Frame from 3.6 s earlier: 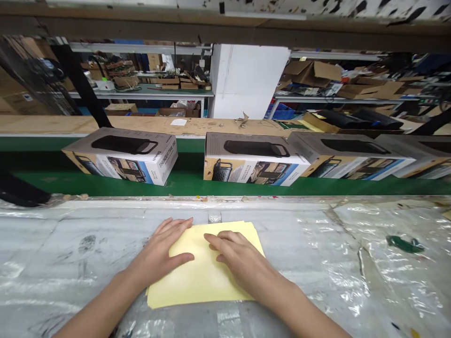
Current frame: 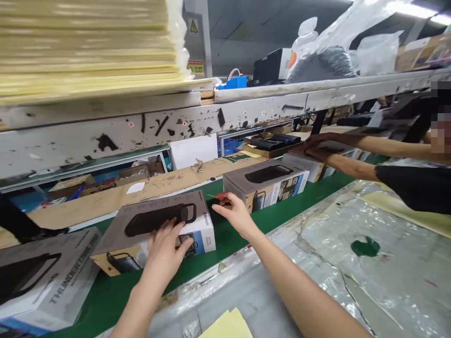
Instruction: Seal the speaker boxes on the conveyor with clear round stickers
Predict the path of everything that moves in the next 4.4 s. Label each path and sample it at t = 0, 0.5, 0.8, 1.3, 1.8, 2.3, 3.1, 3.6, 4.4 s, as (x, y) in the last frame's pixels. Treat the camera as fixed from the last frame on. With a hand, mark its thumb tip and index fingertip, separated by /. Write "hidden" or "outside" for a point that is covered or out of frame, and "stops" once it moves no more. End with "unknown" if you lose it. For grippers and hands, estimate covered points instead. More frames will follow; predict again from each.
speaker box: (155, 233) (148, 234) (147, 234) stops
clear round sticker: (211, 199) (207, 201) (199, 200) (196, 199) hidden hidden hidden hidden hidden
left hand: (184, 233)/(185, 219) (197, 201)/(207, 205) (196, 200)/(202, 201) (191, 199)/(197, 195) (191, 200)/(196, 191) (117, 318)/(128, 302) outside outside outside
right hand: (213, 205)/(215, 197) (205, 203)/(209, 195) (198, 204)/(203, 195) (214, 215)/(194, 203) (226, 285)/(209, 271) unknown

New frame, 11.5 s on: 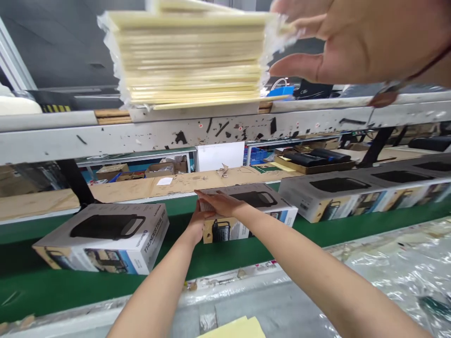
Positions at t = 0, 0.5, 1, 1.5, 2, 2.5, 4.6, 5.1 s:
speaker box: (247, 212) (238, 214) (224, 221) (224, 217) (214, 216) (208, 218) (107, 269) (107, 269)
stack of yellow sticker sheets: (234, 330) (234, 330) (234, 330) (234, 330) (234, 330) (234, 330) (234, 330) outside
clear round sticker: hidden hidden hidden (284, 200) (272, 203) (255, 201) hidden hidden
right hand: (208, 212)/(194, 192) (284, 200)/(294, 183) (273, 213)/(274, 198) (289, 200)/(290, 202) (274, 202)/(278, 196) (255, 203)/(261, 200) unknown

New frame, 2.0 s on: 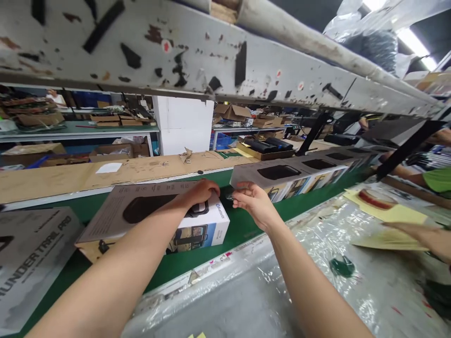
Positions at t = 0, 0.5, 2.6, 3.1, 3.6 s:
clear round sticker: (229, 195) (213, 193) hidden hidden hidden
left hand: (212, 192)/(220, 198) (205, 192)/(218, 187) unknown
right hand: (231, 194)/(236, 186) (212, 195)/(219, 190) unknown

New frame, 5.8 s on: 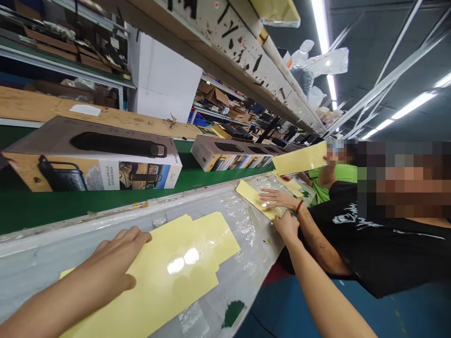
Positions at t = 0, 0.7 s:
left hand: (123, 280)/(148, 244) (131, 281)/(155, 251)
right hand: (266, 210)/(271, 208) (212, 229)/(216, 231)

